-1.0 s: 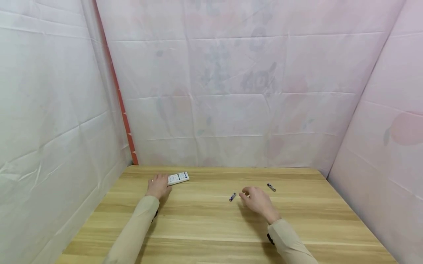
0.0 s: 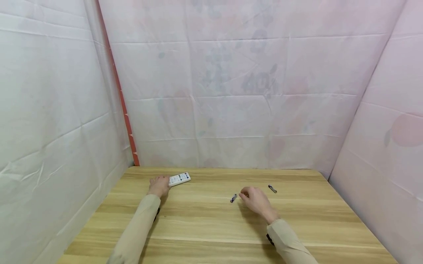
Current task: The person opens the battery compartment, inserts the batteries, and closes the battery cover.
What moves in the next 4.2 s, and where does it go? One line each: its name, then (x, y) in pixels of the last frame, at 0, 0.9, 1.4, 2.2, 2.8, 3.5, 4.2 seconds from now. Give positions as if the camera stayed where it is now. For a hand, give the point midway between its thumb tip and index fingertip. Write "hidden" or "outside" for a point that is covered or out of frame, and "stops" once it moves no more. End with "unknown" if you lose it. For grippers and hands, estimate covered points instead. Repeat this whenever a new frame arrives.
white remote control: (172, 181) (183, 171) (187, 173) (199, 181) (200, 179) (202, 178) (209, 179)
white battery cover: hidden hidden hidden (195, 194) (197, 192) (199, 192) (211, 193)
left hand: (174, 186) (187, 177) (195, 180) (205, 177) (204, 173) (207, 172) (211, 172)
right hand: (247, 198) (246, 195) (245, 195) (243, 195) (241, 197) (239, 197) (231, 198)

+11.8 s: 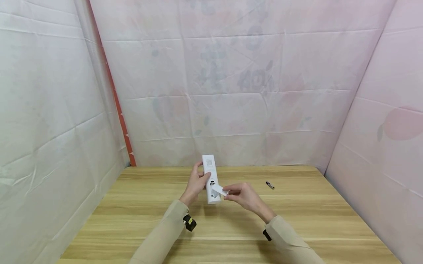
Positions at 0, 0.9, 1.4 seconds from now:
white battery cover: (219, 190) (225, 185) (237, 186)
right hand: (229, 197) (235, 195) (245, 197)

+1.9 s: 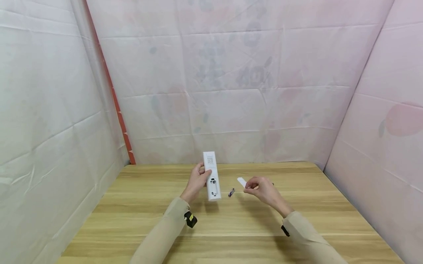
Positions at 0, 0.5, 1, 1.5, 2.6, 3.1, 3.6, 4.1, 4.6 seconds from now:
white battery cover: (243, 183) (250, 187) (252, 189) (254, 192) (255, 194) stops
right hand: (253, 193) (260, 196) (262, 197) (265, 200) (267, 204) (266, 203) (261, 200) (252, 200) (243, 195)

